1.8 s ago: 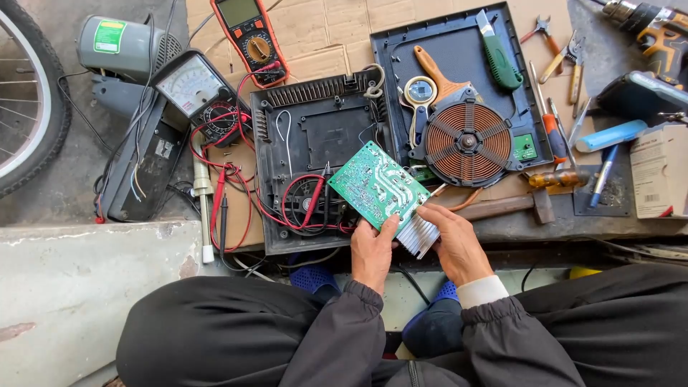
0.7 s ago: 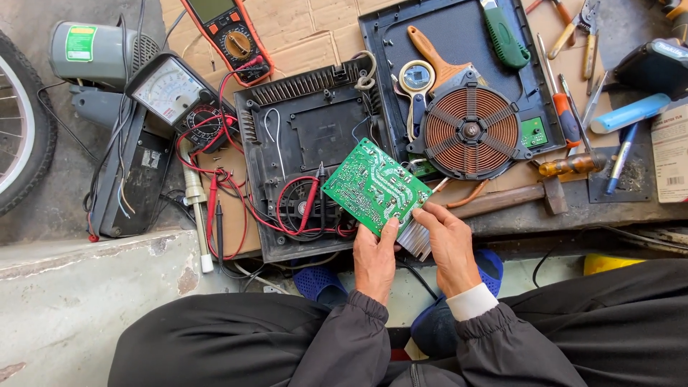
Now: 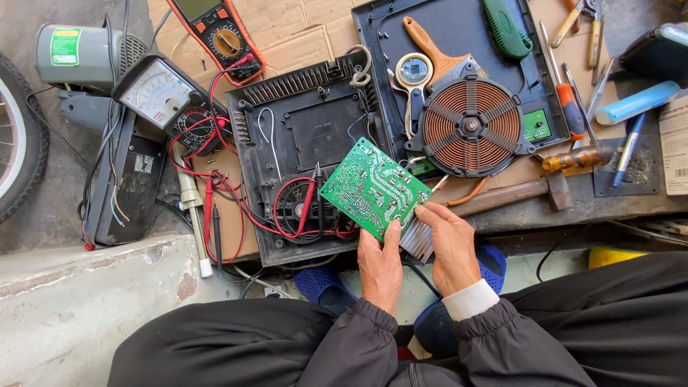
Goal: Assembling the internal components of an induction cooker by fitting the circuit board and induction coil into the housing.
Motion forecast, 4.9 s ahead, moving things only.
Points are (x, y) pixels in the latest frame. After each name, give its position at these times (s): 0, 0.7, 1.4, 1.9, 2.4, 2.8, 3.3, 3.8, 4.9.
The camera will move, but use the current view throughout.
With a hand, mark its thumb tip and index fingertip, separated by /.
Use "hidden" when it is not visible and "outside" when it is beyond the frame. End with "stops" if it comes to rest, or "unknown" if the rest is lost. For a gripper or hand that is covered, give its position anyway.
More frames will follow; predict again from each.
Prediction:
right hand: (413, 207)/(418, 200) (410, 207)/(410, 203) (419, 201)/(422, 204) (419, 200)/(419, 202) (419, 201)/(417, 201) (423, 195)/(422, 203) (419, 203)/(421, 207) stops

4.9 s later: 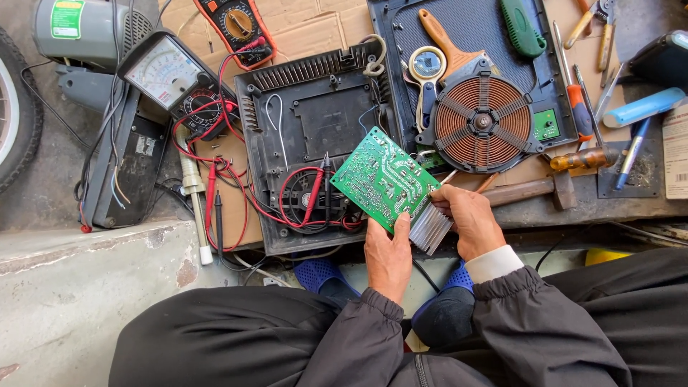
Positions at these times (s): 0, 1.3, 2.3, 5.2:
left hand: (403, 215)/(393, 217) (402, 214)/(392, 217) (400, 208)/(392, 215) (369, 198)/(360, 186)
right hand: (430, 195)/(430, 197) (430, 193)/(433, 197) (435, 203)/(432, 170) unknown

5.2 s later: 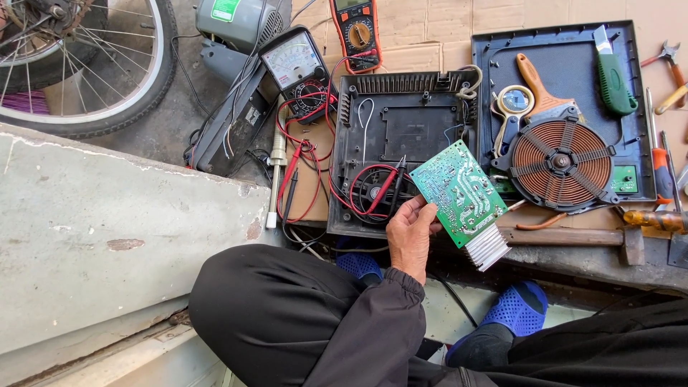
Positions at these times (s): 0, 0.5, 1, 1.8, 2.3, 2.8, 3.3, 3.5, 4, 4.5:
green and yellow circuit board with heatsink: (460, 198) (464, 195) (481, 193) (491, 194) (490, 194) (493, 192) (487, 192) (477, 180) (467, 193) (456, 195)
left hand: (437, 208)/(428, 196) (445, 205)/(436, 196) (477, 197)/(468, 186) (496, 185)/(483, 177) (489, 184)/(483, 175) (487, 181)/(487, 178) (482, 194)/(486, 182) (492, 204)/(481, 183) (463, 210)/(455, 192) (430, 199)/(428, 184)

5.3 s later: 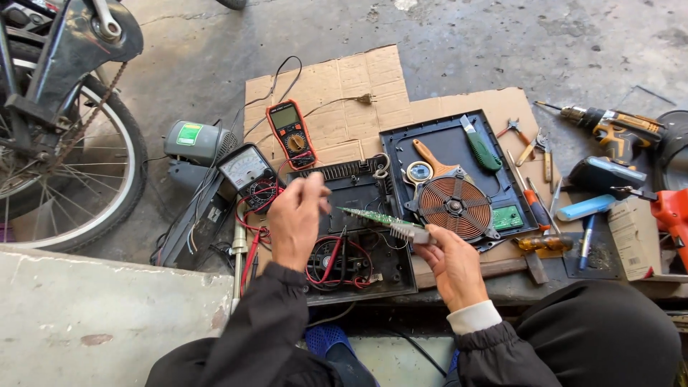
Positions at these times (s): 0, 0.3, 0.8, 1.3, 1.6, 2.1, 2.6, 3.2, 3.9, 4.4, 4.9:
green and yellow circuit board with heatsink: (385, 221) (388, 224) (392, 226) (379, 220) (381, 219) (379, 218) (361, 195) (329, 211) (326, 226) (325, 227) (335, 235)
round copper induction coil: (455, 206) (455, 206) (455, 206) (455, 206) (456, 206) (456, 204) (456, 164) (379, 143) (359, 151) (360, 148) (349, 158)
left hand: (328, 182)/(331, 197) (340, 221)/(347, 182) (376, 250)/(386, 200) (399, 241)/(415, 231) (399, 243)/(416, 233) (395, 245)/(411, 227) (360, 196)/(347, 187) (308, 194)/(296, 195) (301, 208)/(291, 220) (303, 211)/(293, 220) (300, 228)/(295, 239)
right hand: (429, 226)/(428, 224) (426, 223)/(425, 222) (428, 222)/(424, 222) (493, 215)/(494, 217) (488, 207)/(495, 215) (488, 198)/(493, 202) (481, 171)/(494, 174) (392, 153)/(411, 148) (373, 159)/(389, 151) (376, 159)/(390, 149) (362, 167)/(375, 158)

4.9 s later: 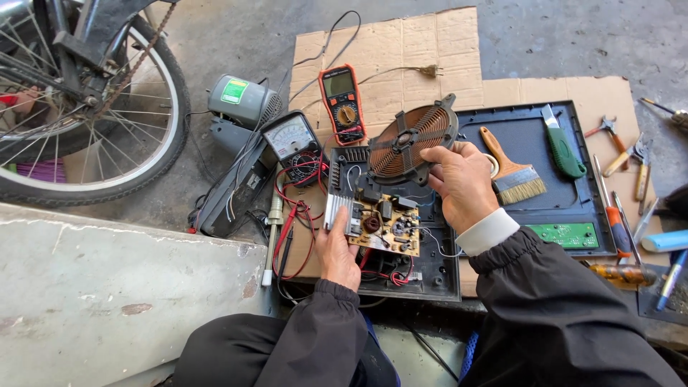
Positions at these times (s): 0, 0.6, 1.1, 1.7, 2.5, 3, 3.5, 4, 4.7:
green and yellow circuit board with heatsink: (378, 223) (392, 237) (383, 235) stops
round copper induction coil: (409, 141) (382, 158) (377, 152) (349, 155) (345, 160) stops
left hand: (344, 211)/(335, 219) (351, 234)/(337, 239) (371, 203)/(342, 170) (334, 169)/(337, 165) (305, 181)/(296, 182) (287, 263)/(313, 252) (416, 299)/(446, 316) (420, 299)/(447, 316) (413, 297)/(436, 312)
right hand: (425, 155)/(441, 146) (386, 159)/(402, 151) (373, 159)/(388, 154) (431, 113)/(439, 104) (500, 113)/(499, 109) (592, 92)/(579, 93) (522, 231)/(526, 224) (567, 65)/outside (626, 24)/outside

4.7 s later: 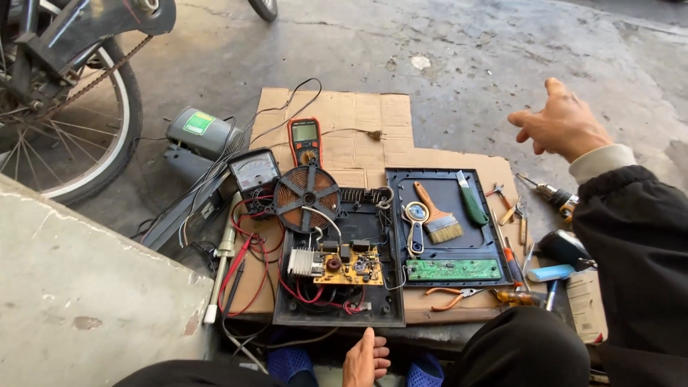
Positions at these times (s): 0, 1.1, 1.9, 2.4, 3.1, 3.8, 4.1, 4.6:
left hand: (368, 327)/(388, 342) (354, 318)/(365, 319) (339, 283)/(345, 283) (341, 282)/(348, 284) (340, 284)/(346, 286) (323, 278)/(326, 281) stops
right hand: (515, 118)/(552, 80) (439, 243)/(439, 224) (446, 239)/(449, 221) (446, 239)/(448, 219) stops

